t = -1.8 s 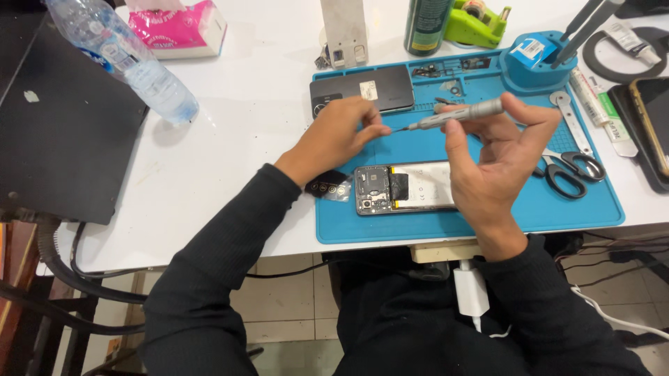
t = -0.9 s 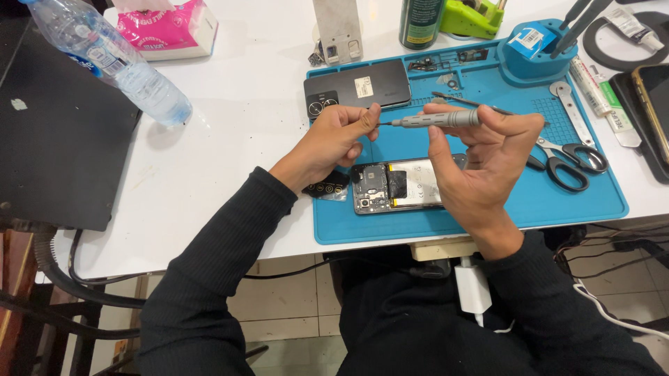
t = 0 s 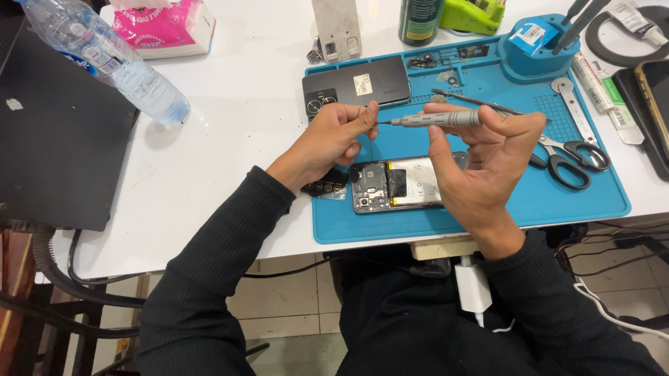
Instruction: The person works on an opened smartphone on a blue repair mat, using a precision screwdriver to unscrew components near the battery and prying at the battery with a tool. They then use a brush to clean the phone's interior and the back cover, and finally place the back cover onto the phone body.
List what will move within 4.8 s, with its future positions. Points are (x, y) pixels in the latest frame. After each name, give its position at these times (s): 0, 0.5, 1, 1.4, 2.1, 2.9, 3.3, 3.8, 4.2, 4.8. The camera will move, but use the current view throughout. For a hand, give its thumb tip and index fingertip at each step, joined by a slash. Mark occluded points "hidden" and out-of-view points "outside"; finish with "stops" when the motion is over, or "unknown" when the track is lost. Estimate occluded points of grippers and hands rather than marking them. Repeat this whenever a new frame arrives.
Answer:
grey precision screwdriver: (437, 120) (438, 119) (430, 125) (402, 149) (372, 172) (360, 184) (366, 179) (363, 180) (372, 175) (418, 137)
left hand: (374, 103)/(368, 138) (375, 105)/(368, 141) (373, 123)/(367, 146) (363, 129)/(357, 175) (365, 143)/(357, 195) (363, 130)/(348, 175) (362, 122)/(355, 148) (356, 129)/(347, 130) (353, 136)/(347, 131) (357, 156)/(355, 148)
right hand: (433, 131)/(479, 121) (434, 131)/(480, 122) (427, 139)/(470, 118) (400, 164)/(432, 130) (377, 185)/(381, 152) (367, 205)/(358, 178) (366, 199)/(360, 173) (361, 209)/(359, 173) (367, 194)/(374, 170) (411, 150)/(450, 119)

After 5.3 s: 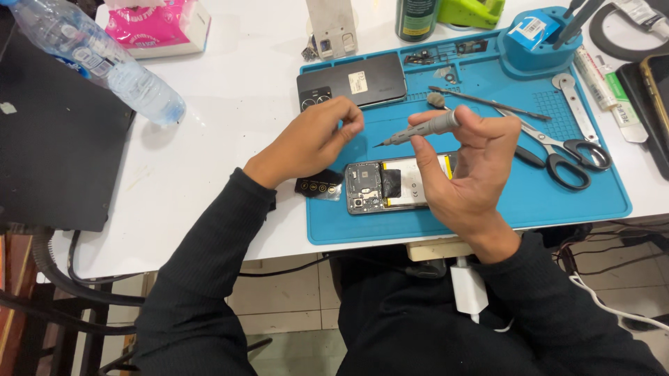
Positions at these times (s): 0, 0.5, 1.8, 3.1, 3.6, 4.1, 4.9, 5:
grey precision screwdriver: (423, 129) (425, 126) (423, 126) (375, 155) (363, 158) (358, 159) (359, 164) (359, 155)
left hand: (359, 130)/(353, 127) (356, 118)/(352, 130) (368, 127)/(360, 137) (359, 135)/(352, 173) (352, 129)/(347, 167) (338, 108)/(334, 130) (343, 119)/(305, 29) (340, 116)/(308, 31)
right hand: (413, 141)/(456, 121) (421, 134)/(471, 118) (419, 136)/(466, 116) (376, 166)/(385, 140) (369, 169)/(369, 145) (364, 187)/(351, 151) (363, 190)/(358, 161) (366, 183)/(365, 154)

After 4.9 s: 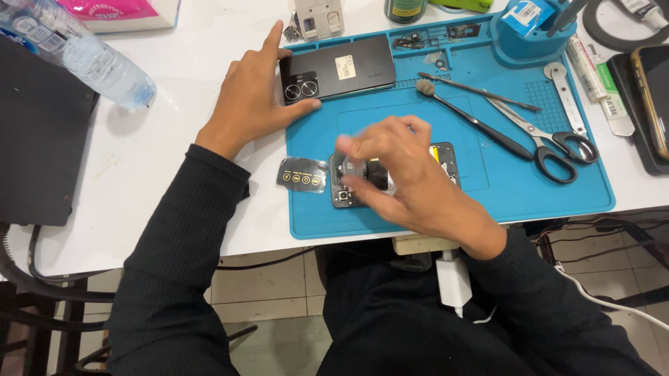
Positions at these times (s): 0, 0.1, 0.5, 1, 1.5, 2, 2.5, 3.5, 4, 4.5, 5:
grey precision screwdriver: (344, 155) (345, 146) (342, 158) (357, 164) (568, 97) (435, 163) (432, 175) (507, 183) (465, 186) (441, 211) (462, 202)
dark phone back cover: (338, 69) (337, 68) (335, 67) (338, 72) (384, 129) (381, 171) (384, 175) (337, 129) (328, 130) (364, 173) (353, 173)
black-handled cleaning brush: (476, 122) (476, 122) (476, 122) (476, 122) (476, 122) (476, 122) (476, 122) (449, 167) (428, 179) (393, 193) (408, 178)
left hand: (328, 105)/(286, 4) (325, 102)/(290, 7) (323, 99)/(295, 16) (320, 97)/(305, 51) (338, 162)/(334, 107) (349, 204)/(343, 153) (357, 214)/(346, 162) (299, 153)/(296, 154) (302, 157)/(285, 133) (310, 179)/(314, 163) (299, 175)/(301, 160)
right hand: (349, 182)/(344, 152) (352, 175)/(351, 145) (348, 176)/(350, 149) (354, 173)/(375, 155) (556, 110)/(593, 99) (415, 182)/(422, 143) (416, 206)/(416, 160) (492, 184)/(466, 160) (457, 192)/(431, 168) (438, 204)/(399, 184) (440, 188)/(423, 166)

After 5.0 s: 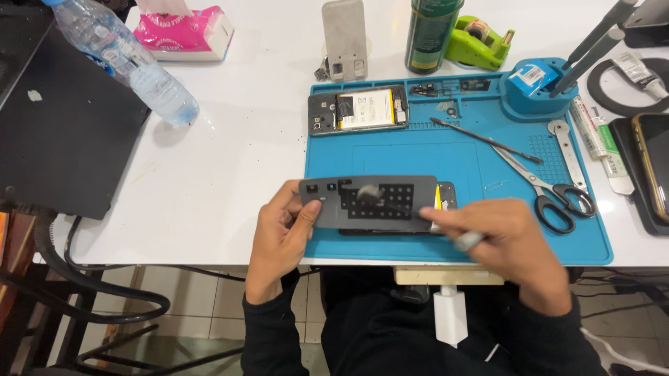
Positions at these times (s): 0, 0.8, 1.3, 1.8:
grey precision screwdriver: (469, 240) (476, 190) (479, 182) (500, 215)
dark phone back cover: (368, 203) (387, 196) (392, 201) (395, 204)
black-handled cleaning brush: (417, 212) (462, 170) (471, 169) (476, 208)
left hand: (318, 199)/(322, 186) (337, 240)/(347, 182) (368, 241)/(366, 177) (371, 242)/(374, 199)
right hand: (449, 225)/(434, 203) (471, 192)/(466, 172) (476, 185)/(475, 172) (469, 222)/(495, 231)

